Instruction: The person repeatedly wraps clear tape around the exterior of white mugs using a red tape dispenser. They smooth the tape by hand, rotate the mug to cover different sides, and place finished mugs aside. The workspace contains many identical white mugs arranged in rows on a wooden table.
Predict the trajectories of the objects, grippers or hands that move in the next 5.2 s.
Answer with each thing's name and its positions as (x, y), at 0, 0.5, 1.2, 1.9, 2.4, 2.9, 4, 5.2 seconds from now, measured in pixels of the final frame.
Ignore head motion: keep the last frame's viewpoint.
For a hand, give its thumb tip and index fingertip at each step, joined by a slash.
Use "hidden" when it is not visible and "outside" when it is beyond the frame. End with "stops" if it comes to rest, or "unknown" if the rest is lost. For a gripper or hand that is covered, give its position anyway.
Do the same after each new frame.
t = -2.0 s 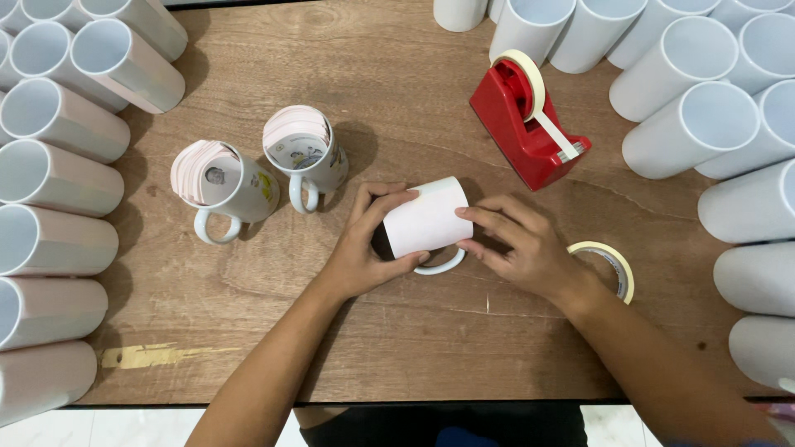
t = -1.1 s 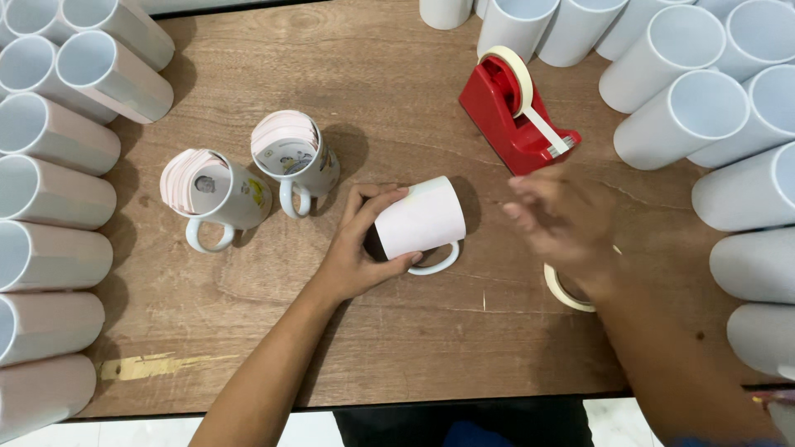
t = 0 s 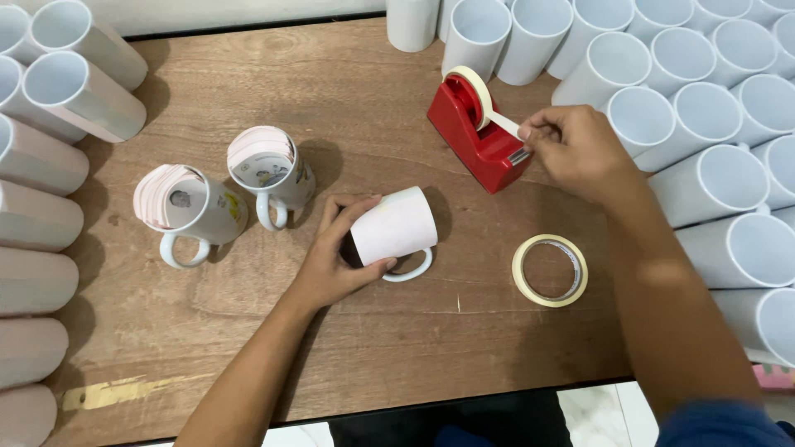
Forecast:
white mug wrapped in pale pink paper: (393, 227) (392, 227) (390, 222) (388, 222) (386, 220) (386, 221) (390, 225) (380, 213)
small piece of tape: hidden (533, 158) (417, 254) hidden hidden hidden hidden hidden
left hand: (394, 263)/(378, 197) (396, 261)/(380, 195) (394, 259)/(374, 190) (390, 259)/(374, 196) (391, 257)/(369, 193) (391, 256)/(371, 194) (393, 264)/(378, 201) (369, 254)/(326, 189)
right hand: (528, 140)/(524, 138) (536, 161)/(560, 149) (420, 261)/(457, 259) (407, 250)/(444, 257) (408, 245)/(452, 265) (404, 248)/(451, 258) (402, 252)/(445, 256) (414, 263)/(426, 233)

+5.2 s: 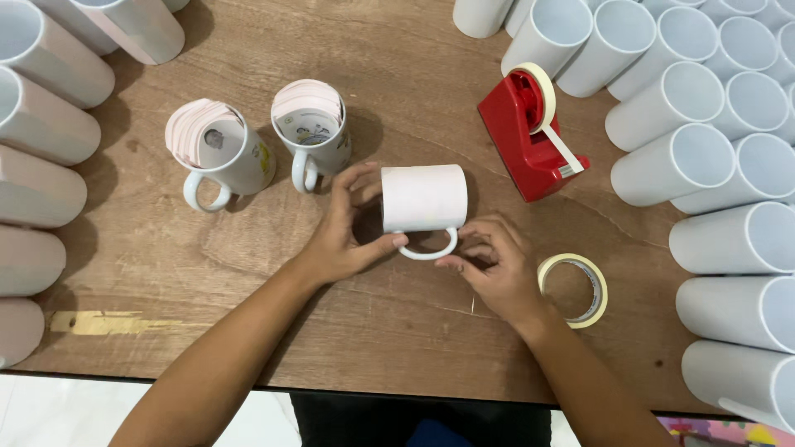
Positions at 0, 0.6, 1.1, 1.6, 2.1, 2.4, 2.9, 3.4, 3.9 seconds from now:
white mug wrapped in pale pink paper: (422, 200) (413, 185) (402, 214) (402, 218) (394, 221) (390, 227) (385, 227) (387, 228) (415, 252)
left hand: (405, 240)/(373, 164) (394, 222)/(381, 167) (394, 225)/(373, 165) (394, 231)/(376, 162) (390, 222)/(385, 171) (393, 221)/(382, 164) (395, 224)/(386, 166) (397, 235)/(388, 172) (405, 260)/(436, 255)
right hand: (443, 258)/(463, 230) (451, 241)/(464, 215) (445, 242)/(457, 218) (451, 242)/(463, 220) (440, 217)/(450, 214) (310, 139)/(312, 132) (317, 120)/(311, 101) (389, 192)/(397, 166) (498, 217)/(479, 206)

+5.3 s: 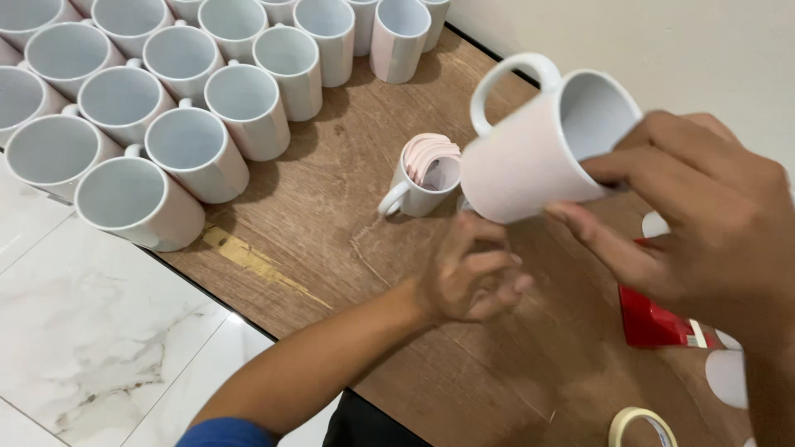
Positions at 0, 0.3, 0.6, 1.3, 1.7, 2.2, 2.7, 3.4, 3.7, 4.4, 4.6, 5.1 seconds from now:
white mug wrapped in pale pink paper: (547, 147) (418, 30) (380, 43) (361, 61) (362, 57) (402, 90) stops
white mug: outside outside outside outside outside outside outside outside (657, 386) (604, 336) (607, 335) (615, 320)
left hand: (523, 281)/(509, 262) (380, 70)/(378, 49) (363, 82)/(350, 52) (374, 117)/(341, 65) (368, 113)/(345, 60) (570, 279)/(585, 249) (718, 431)/(730, 404) (701, 430)/(719, 387) (633, 386)/(629, 315) (618, 336)/(574, 298) (607, 333)/(585, 290) (598, 336)/(602, 291)
right hand: (551, 200)/(594, 179) (413, 83)/(437, 62) (381, 77)/(398, 63) (362, 86)/(365, 71) (363, 81)/(359, 60) (564, 267)/(581, 227) (761, 399)/outside outside (673, 365)/(636, 347) (616, 398)/(636, 326) (595, 365)/(629, 323) (621, 348)/(634, 341)

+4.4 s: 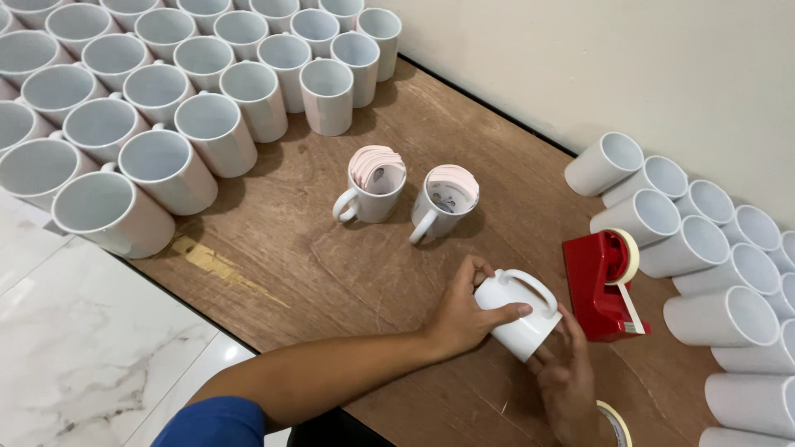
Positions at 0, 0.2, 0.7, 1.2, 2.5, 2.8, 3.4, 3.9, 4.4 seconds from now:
white mug: (518, 313) (523, 313) (523, 296) (514, 296) (503, 278) (494, 266) (501, 265) (521, 269) (528, 266)
pale pink paper sheet: hidden hidden hidden hidden hidden (379, 165) (525, 270) (512, 279) (514, 278)
left hand: (526, 309)/(492, 280) (518, 308)/(503, 273) (516, 314)/(521, 274) (513, 292)/(504, 263) (500, 274)/(490, 252) (489, 262)/(476, 240) (472, 253)/(481, 244) (496, 273)/(497, 246) (497, 291)/(505, 250)
right hand: (543, 377)/(561, 308) (525, 348)/(558, 308) (518, 315)/(530, 308) (342, 184)/(368, 160) (368, 179)/(384, 136) (371, 178)/(382, 137) (530, 249)/(552, 218) (519, 286)/(533, 267) (510, 306)/(529, 267)

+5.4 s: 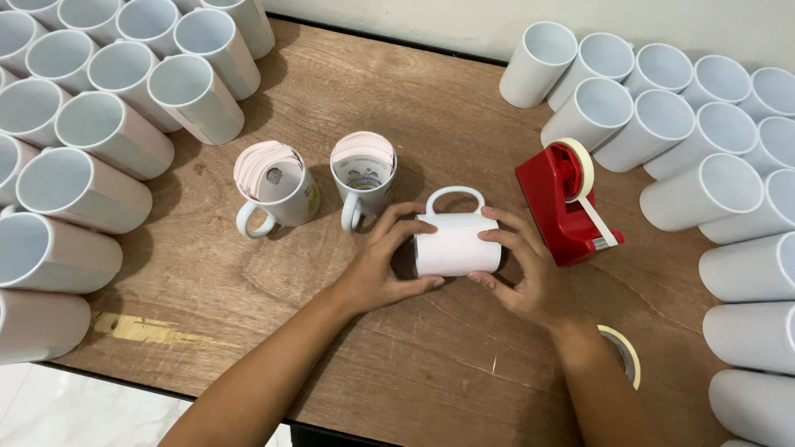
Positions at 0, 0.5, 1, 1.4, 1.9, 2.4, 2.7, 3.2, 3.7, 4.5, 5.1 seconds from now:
white mug: (457, 242) (460, 242) (461, 242) (461, 243) (463, 244) (464, 243) (466, 245) (466, 244) (469, 247) (467, 248) (475, 256)
pale pink paper sheet: (458, 250) (461, 251) (463, 250) (462, 251) (465, 251) (466, 251) (468, 253) (468, 252) (470, 255) (469, 257) (473, 268)
small piece of tape: hidden hidden hidden hidden hidden hidden hidden hidden hidden (626, 261) (493, 250)
left hand: (441, 283)/(433, 230) (440, 281)/(435, 229) (442, 281)/(439, 227) (442, 282)/(438, 229) (443, 283)/(437, 230) (445, 280)/(436, 234) (446, 281)/(436, 235) (447, 282)/(434, 232) (448, 282)/(439, 235) (447, 284)/(438, 236) (453, 291)/(453, 252)
right hand: (470, 275)/(479, 236) (473, 275)/(485, 235) (474, 277)/(487, 234) (476, 276)/(488, 234) (477, 277)/(490, 235) (476, 277)/(491, 235) (481, 277)/(493, 235) (629, 218)/(635, 214) (602, 228)/(606, 229) (624, 270)/(644, 262) (493, 253)/(490, 247)

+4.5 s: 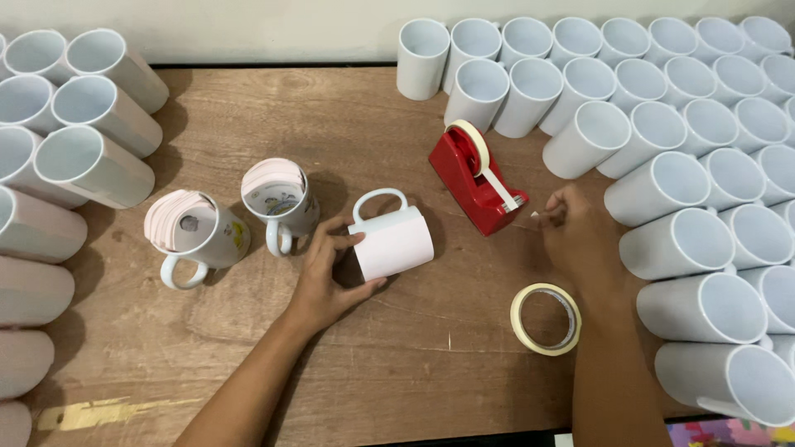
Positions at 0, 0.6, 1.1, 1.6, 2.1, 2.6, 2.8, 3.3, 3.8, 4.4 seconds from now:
pale pink paper sheet: (395, 248) (401, 258) (404, 259) (407, 259) (405, 249) (407, 249) (407, 251) (406, 248) (403, 242) (400, 235)
small piece of tape: (537, 215) (413, 236) hidden hidden hidden hidden hidden hidden hidden hidden
small piece of tape: hidden hidden hidden hidden hidden hidden hidden (521, 211) (536, 211) (403, 266)
left hand: (382, 279)/(361, 238) (390, 284)/(378, 248) (393, 284)/(386, 251) (393, 280)/(385, 250) (393, 278)/(376, 238) (392, 279)/(377, 239) (392, 279)/(377, 240) (391, 278)/(375, 239) (392, 275)/(369, 233) (391, 268)/(361, 226)
right hand: (537, 223)/(551, 212) (413, 239)/(411, 235) (403, 242)/(411, 212) (406, 249)/(418, 209) (516, 193)/(522, 184) (514, 199)/(514, 192) (516, 191)/(516, 188) (523, 209)/(540, 205) (540, 216)/(550, 212) (408, 269)/(434, 271)

